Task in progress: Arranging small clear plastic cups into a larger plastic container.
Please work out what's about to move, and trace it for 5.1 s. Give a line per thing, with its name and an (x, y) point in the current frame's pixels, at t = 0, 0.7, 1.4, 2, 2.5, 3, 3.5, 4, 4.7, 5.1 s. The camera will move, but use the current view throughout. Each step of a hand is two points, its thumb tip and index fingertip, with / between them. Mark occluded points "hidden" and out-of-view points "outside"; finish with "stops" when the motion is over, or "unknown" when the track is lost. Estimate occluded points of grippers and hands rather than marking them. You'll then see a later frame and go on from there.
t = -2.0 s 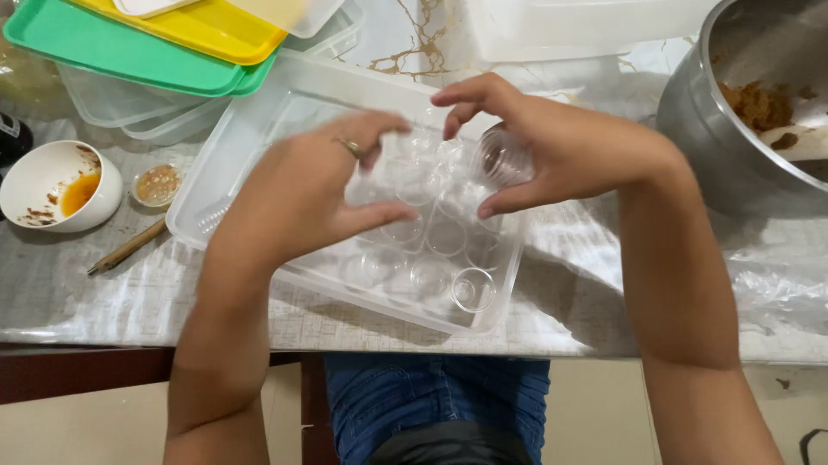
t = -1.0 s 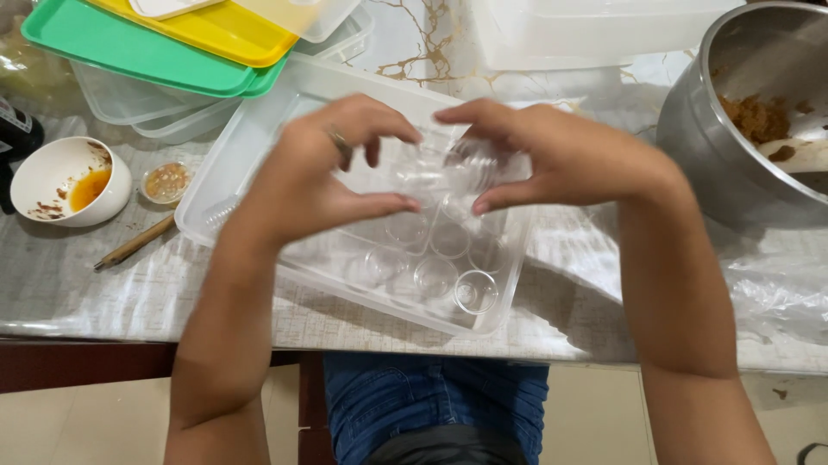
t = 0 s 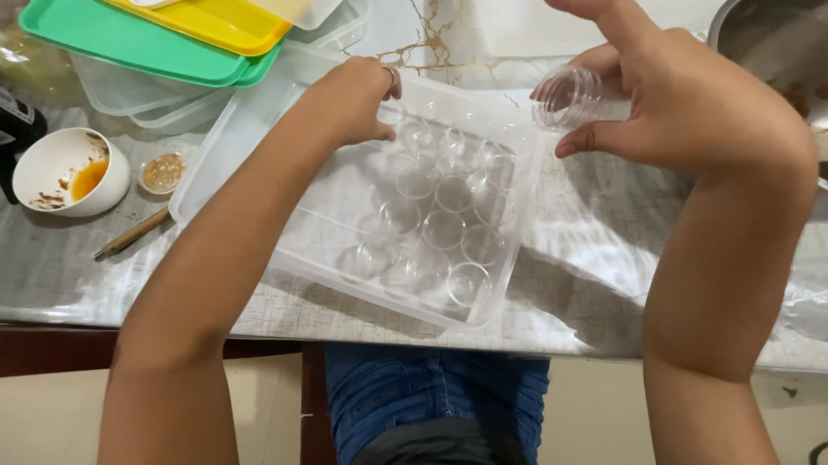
stack of small clear plastic cups: (576, 98) (582, 66) (565, 63) (463, 161) (460, 166) (526, 144) (537, 137) (550, 126) (563, 128) (558, 130)
small clear plastic cup: hidden hidden hidden hidden hidden (403, 126) (350, 151) (377, 137) (384, 135) (387, 133)
left hand: (390, 139)/(392, 99) (379, 132)/(399, 96) (380, 114)/(399, 89) (442, 202)/(469, 141) (442, 208)/(460, 138) (395, 163)/(383, 83) (351, 189)/(362, 136) (369, 171)/(388, 88) (383, 178)/(403, 64) (392, 174)/(394, 73)
right hand: (564, 150)/outside (559, 121)/outside (541, 123)/outside (470, 201)/(416, 66) (467, 203)/(416, 77) (524, 193)/(491, 58) (536, 186)/(504, 56) (549, 174)/(516, 37) (557, 183)/(519, 60) (550, 183)/(516, 67)

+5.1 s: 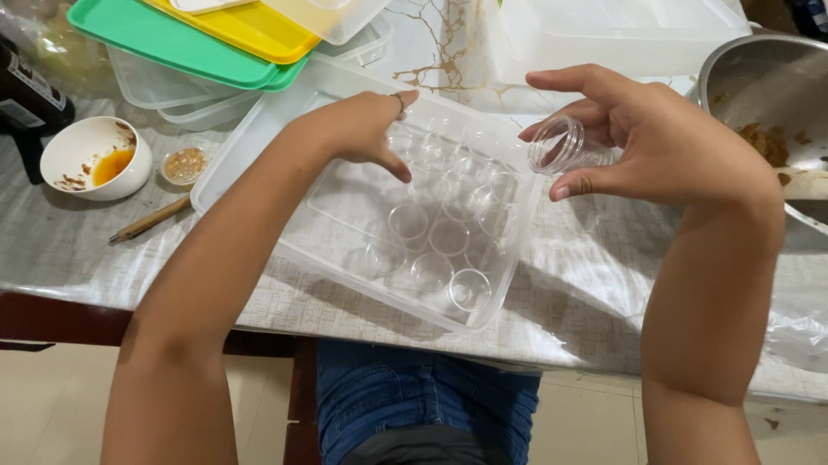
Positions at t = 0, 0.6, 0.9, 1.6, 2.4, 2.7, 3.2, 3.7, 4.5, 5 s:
stack of small clear plastic cups: (564, 146) (559, 146) (549, 161) (535, 167) (500, 152) (471, 181) (459, 158) (455, 153) (423, 171) (447, 153)
left hand: (403, 181)/(411, 87) (403, 167)/(414, 81) (418, 146)/(437, 92) (398, 138)/(413, 97) (452, 193)/(477, 113) (444, 208)/(478, 151) (416, 189)/(436, 123) (417, 183)/(427, 122) (419, 182)/(391, 148) (445, 192)/(437, 120)
right hand: (554, 195)/(529, 86) (552, 197)/(522, 91) (539, 193)/(507, 128) (536, 195)/(511, 153) (466, 190)/(454, 107) (452, 233)/(435, 94) (455, 202)/(444, 128) (446, 179)/(446, 133) (409, 206)/(436, 162) (461, 163)/(445, 144)

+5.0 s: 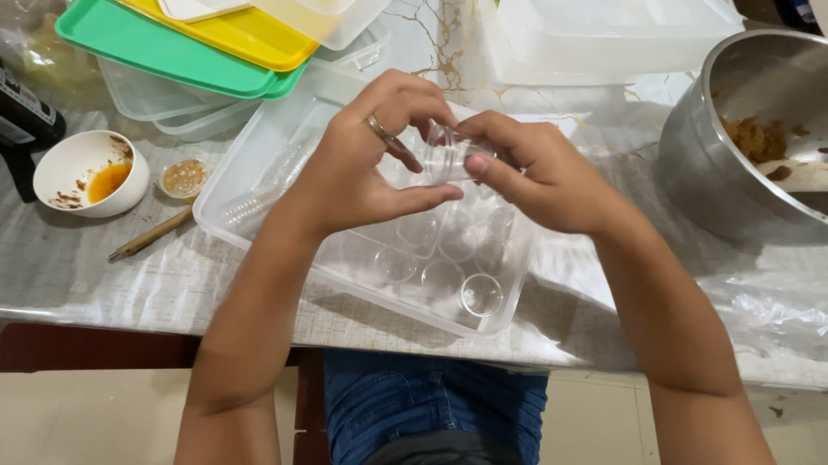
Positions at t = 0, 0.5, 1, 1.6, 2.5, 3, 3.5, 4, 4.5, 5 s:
stack of small clear plastic cups: (459, 155) (469, 170) (471, 167) (483, 163) (481, 160) (476, 148) (465, 134) (464, 136) (464, 135) (470, 140)
left hand: (459, 195)/(451, 123) (455, 209)/(446, 165) (454, 208)/(452, 165) (453, 197)/(471, 138) (446, 184)/(460, 127) (452, 177)/(462, 117) (449, 166)/(450, 102) (445, 167)/(445, 107) (439, 165)/(438, 106) (430, 174)/(434, 112)
right hand: (472, 164)/(454, 145) (461, 194)/(455, 160) (466, 190)/(454, 150) (478, 199)/(470, 130) (476, 181)/(478, 137) (460, 188)/(477, 118) (460, 158)/(472, 115) (454, 160)/(470, 118) (462, 154)/(483, 118) (483, 154)/(493, 131)

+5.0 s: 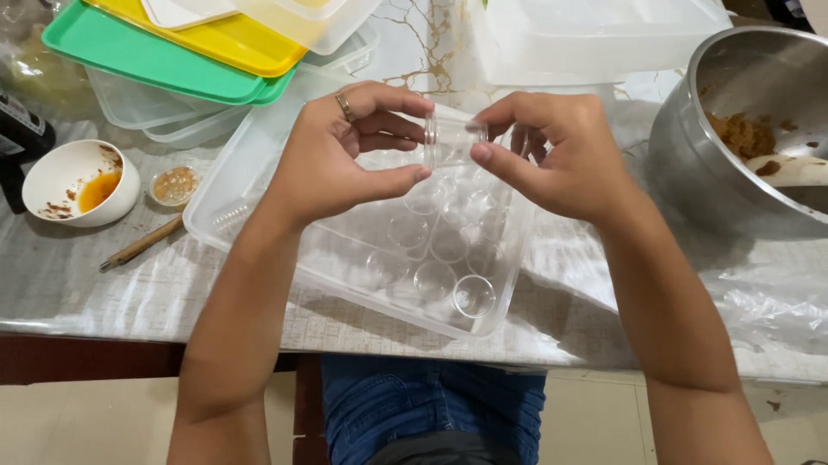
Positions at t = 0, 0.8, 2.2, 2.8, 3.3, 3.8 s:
stack of small clear plastic cups: (461, 139) (455, 148) (438, 203) (432, 201) (438, 189) (465, 205)
left hand: (422, 174)/(424, 112) (413, 179)/(417, 116) (437, 233)/(403, 160) (413, 203)/(391, 174) (435, 195)/(399, 158) (445, 244)/(441, 159)
right hand: (474, 153)/(483, 130) (465, 175)/(482, 150) (443, 235)/(449, 204) (426, 236)/(446, 185) (430, 243)/(436, 151) (464, 228)/(454, 194)

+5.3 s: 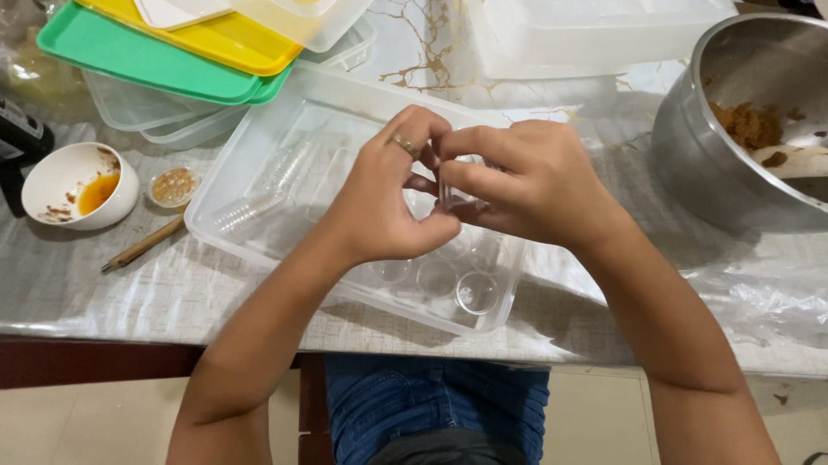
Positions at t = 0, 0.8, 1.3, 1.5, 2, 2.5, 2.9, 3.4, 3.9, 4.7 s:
stack of small clear plastic cups: (466, 185) (466, 193) (475, 187) (479, 181) (482, 175) (484, 181) (480, 178) (456, 186) (467, 182) (451, 174)
left hand: (451, 209)/(449, 147) (447, 209)/(431, 181) (449, 202)/(438, 170) (459, 219)/(465, 157) (456, 201)/(451, 145) (447, 207)/(453, 149) (442, 216)/(433, 152) (442, 214)/(426, 157) (440, 213)/(439, 163) (413, 191)/(421, 140)
right hand: (448, 199)/(455, 177) (441, 218)/(450, 193) (457, 210)/(464, 178) (457, 205)/(470, 170) (453, 196)/(459, 151) (450, 214)/(457, 159) (449, 215)/(454, 155) (444, 206)/(445, 165) (447, 201)/(452, 168) (446, 187)/(458, 151)

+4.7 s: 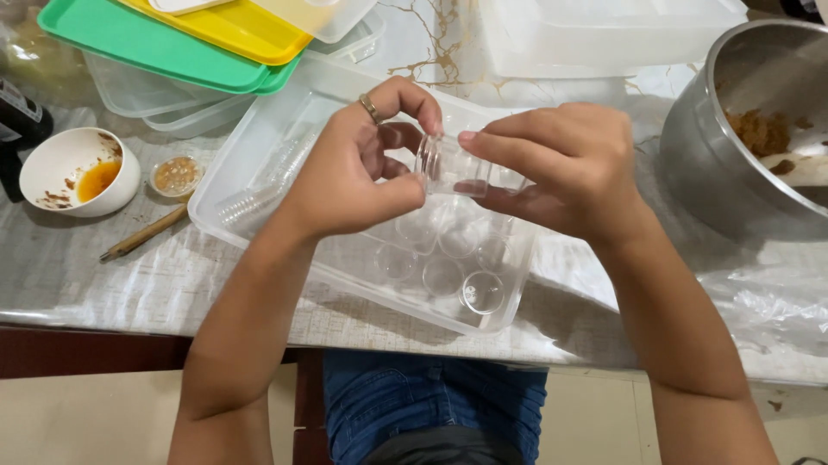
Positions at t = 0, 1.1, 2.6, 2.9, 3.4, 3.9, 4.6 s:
stack of small clear plastic cups: (461, 167) (481, 149) (582, 85) (508, 127) (487, 147) (431, 175) (352, 243)
small clear plastic cup: hidden (434, 139) (393, 182) (392, 175) hidden hidden hidden
small clear plastic cup: hidden hidden hidden hidden (372, 194) (381, 213) hidden
left hand: (421, 183)/(431, 132) (428, 173)/(426, 116) (397, 215)/(404, 106) (394, 199)/(393, 76) (373, 225)/(386, 151) (375, 247)/(387, 183) (285, 91)/(286, 78)
right hand: (455, 180)/(469, 143) (467, 160)/(488, 120) (550, 108)/(592, 44) (480, 145)/(497, 95) (454, 184)/(460, 117) (442, 210)/(439, 200) (378, 268)/(363, 262)

